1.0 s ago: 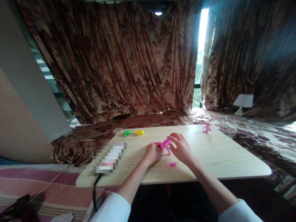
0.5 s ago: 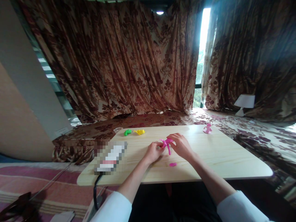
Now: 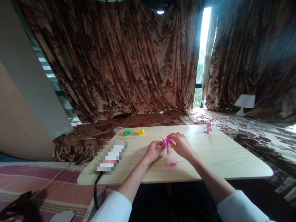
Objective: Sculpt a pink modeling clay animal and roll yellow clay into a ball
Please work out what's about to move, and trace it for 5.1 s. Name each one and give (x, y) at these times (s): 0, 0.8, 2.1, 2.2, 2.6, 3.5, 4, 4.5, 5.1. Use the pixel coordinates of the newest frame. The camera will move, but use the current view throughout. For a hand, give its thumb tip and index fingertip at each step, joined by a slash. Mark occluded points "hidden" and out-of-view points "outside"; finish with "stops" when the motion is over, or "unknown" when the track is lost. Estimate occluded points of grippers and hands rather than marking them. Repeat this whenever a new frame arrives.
large pink clay animal: (166, 142) (164, 142) (171, 136) (171, 134) (172, 132) (169, 134) (169, 133) (172, 134) (173, 135)
left hand: (166, 146)/(166, 144) (164, 151)/(163, 154) (173, 133)/(172, 131) (172, 133)/(171, 131) (173, 133)/(172, 135) (168, 136)/(171, 136) (168, 135)/(169, 134) (170, 136)/(171, 135) (172, 135)/(172, 135)
right hand: (171, 141)/(167, 138) (168, 141)/(165, 139) (180, 140)/(179, 139) (179, 139)/(178, 138) (178, 138)/(175, 137) (178, 141)/(175, 140) (182, 140)/(179, 136) (178, 143)/(178, 136) (178, 142)/(176, 137)

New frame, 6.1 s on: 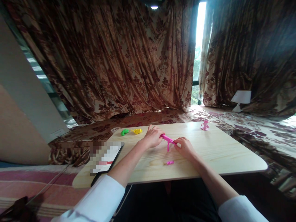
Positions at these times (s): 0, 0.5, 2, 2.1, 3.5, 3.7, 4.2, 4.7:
left hand: (163, 137)/(165, 138) (163, 137)/(165, 135) (153, 140)/(152, 137) (153, 144)/(151, 142) (160, 141)/(164, 137) (160, 141)/(164, 137) stops
right hand: (175, 145)/(172, 145) (169, 141)/(168, 138) (170, 140)/(167, 138) (170, 140)/(167, 138) (172, 145)/(171, 144) (172, 146)/(171, 146) (175, 147)/(171, 146) (172, 145)/(172, 145)

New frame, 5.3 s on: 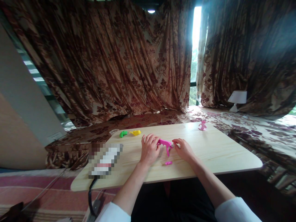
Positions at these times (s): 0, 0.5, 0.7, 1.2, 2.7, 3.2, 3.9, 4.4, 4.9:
large pink clay animal: (163, 142) (159, 143) (159, 143) (159, 143) (157, 140) (152, 146) (154, 149) (152, 161) (147, 158)
small pink clay piece: (168, 163) (168, 163) (169, 166) (169, 178) hidden hidden hidden hidden hidden
left hand: (159, 144)/(162, 138) (166, 164)/(166, 162) (166, 166)/(168, 167) (168, 182)/(171, 177) (139, 150)/(142, 143) (145, 153)/(148, 151) (149, 159)/(150, 151) (149, 164)/(154, 150) (144, 159)/(147, 149)
right hand: (173, 143)/(173, 142) (177, 160)/(172, 158) (174, 169)/(167, 161) (172, 181)/(166, 179) (161, 141)/(158, 137) (157, 150)/(151, 144) (158, 155)/(152, 150) (153, 166)/(147, 166) (160, 162)/(156, 158)

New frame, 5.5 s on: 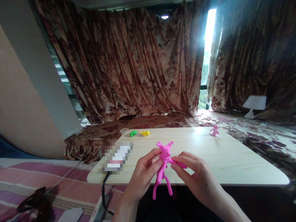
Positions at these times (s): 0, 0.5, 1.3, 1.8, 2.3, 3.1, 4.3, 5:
large pink clay animal: (165, 160) (164, 161) (170, 144) (176, 140) (178, 145) (178, 136) (181, 139) (182, 141)
left hand: (160, 162)/(162, 151) (163, 156)/(164, 149) (170, 141)/(174, 135) (179, 139)/(181, 138) (177, 141)/(181, 142) (179, 137)/(182, 132) (182, 139)/(186, 134) (185, 141)/(188, 136)
right hand: (174, 167)/(170, 167) (172, 170)/(173, 174) (186, 145)/(180, 146) (181, 144)/(179, 143) (182, 148)/(181, 146) (186, 138)/(185, 138) stops

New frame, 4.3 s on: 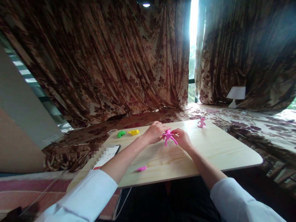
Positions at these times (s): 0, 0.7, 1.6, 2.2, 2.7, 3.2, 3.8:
left hand: (168, 135)/(172, 130) (170, 138)/(173, 131) (166, 132)/(165, 131) (167, 134)/(167, 131) (161, 133)/(160, 130) unknown
right hand: (171, 133)/(171, 132) (171, 134)/(171, 132) (173, 134)/(172, 131) (168, 138)/(167, 136) stops

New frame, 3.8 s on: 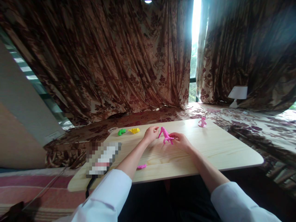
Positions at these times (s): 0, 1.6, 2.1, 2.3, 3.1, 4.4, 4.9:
left hand: (161, 131)/(160, 128) (162, 135)/(161, 132) (164, 141)/(163, 140) (164, 142)/(163, 141) (164, 141)/(169, 132) (163, 141)/(168, 133) (139, 152)/(142, 149)
right hand: (169, 137)/(169, 136) (167, 132)/(166, 133) (167, 133)/(166, 133) (167, 133)/(166, 134) (167, 133)/(166, 134) (175, 144)/(173, 145) (183, 145)/(179, 142)

